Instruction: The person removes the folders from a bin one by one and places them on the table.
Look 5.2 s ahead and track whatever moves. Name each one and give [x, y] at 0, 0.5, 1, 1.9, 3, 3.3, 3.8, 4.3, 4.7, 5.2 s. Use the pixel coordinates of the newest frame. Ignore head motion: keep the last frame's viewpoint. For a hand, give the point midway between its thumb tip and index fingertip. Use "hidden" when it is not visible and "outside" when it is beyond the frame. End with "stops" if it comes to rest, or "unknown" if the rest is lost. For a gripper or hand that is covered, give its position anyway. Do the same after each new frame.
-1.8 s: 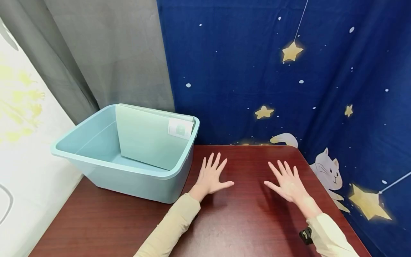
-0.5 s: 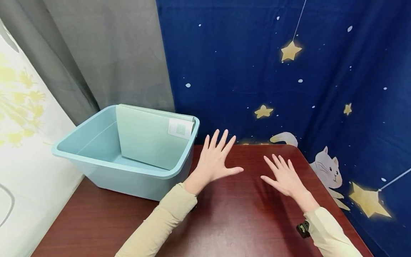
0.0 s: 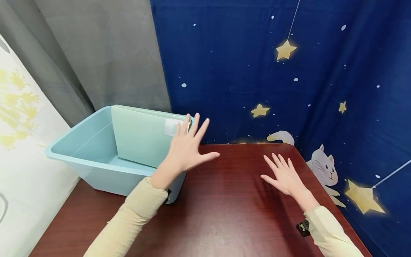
left hand: [210, 137] [172, 133] [135, 135] [94, 150] [95, 155] stops
right hand: [260, 167] [259, 164] [255, 160] [245, 151] [221, 137] [212, 134] [199, 132] [191, 128] [185, 127] [182, 124]

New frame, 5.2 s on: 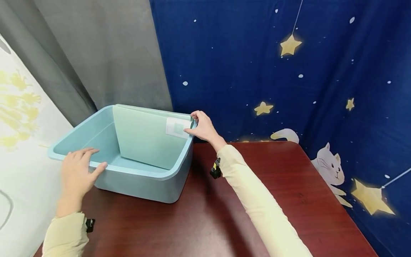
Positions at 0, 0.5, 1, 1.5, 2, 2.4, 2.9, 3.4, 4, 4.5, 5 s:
pale green folder with white label: [150, 137] [151, 137] [151, 137] [148, 138] [145, 140] [146, 137] [148, 131] [147, 126] [149, 113] [151, 106] [153, 98]
right hand: [183, 123] [179, 125] [179, 126] [175, 130] [172, 126] [172, 124] [174, 118] [175, 113] [181, 104] [185, 100] [191, 97]

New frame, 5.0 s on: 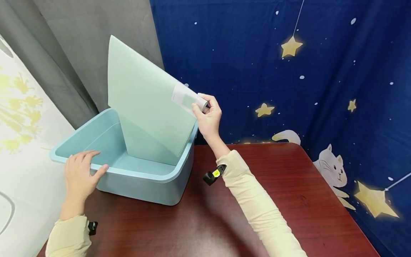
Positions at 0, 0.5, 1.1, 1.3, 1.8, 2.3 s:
pale green folder with white label: [153, 101] [160, 88] [170, 76] [171, 76] [180, 72] [194, 72]
right hand: [192, 99] [204, 93] [218, 89] [221, 89] [234, 91] [250, 99]

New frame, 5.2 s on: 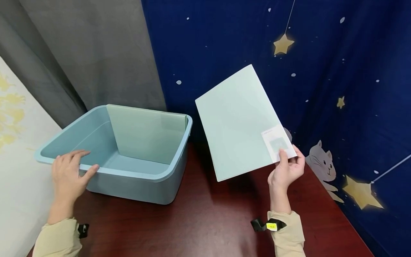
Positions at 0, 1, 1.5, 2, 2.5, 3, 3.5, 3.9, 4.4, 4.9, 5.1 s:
pale green folder with white label: [244, 124] [235, 147] [231, 155] [227, 161] [224, 163] [222, 165] [219, 168] [218, 170] [218, 172] stops
right hand: [284, 148] [269, 163] [263, 169] [257, 173] [253, 174] [247, 176] [244, 179] [243, 182] [242, 185] stops

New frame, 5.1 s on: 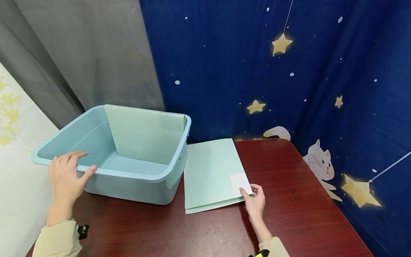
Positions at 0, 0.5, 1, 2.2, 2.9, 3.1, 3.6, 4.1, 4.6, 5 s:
right hand: [242, 188] [242, 188] [243, 188] [233, 174] [219, 148] [214, 142] [204, 130] [196, 126] [190, 124] [185, 122]

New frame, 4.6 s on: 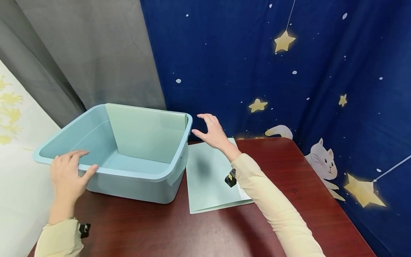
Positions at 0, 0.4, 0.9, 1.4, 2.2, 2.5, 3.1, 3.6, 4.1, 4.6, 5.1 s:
plain pale green folder: [145, 133] [145, 133] [145, 133] [145, 133] [145, 133] [147, 132] [146, 133] [144, 133] [143, 130] [145, 119] [143, 110]
right hand: [192, 123] [186, 122] [181, 120] [179, 115] [176, 114] [174, 115] [172, 117] [167, 118] [164, 113] [171, 104] [175, 99]

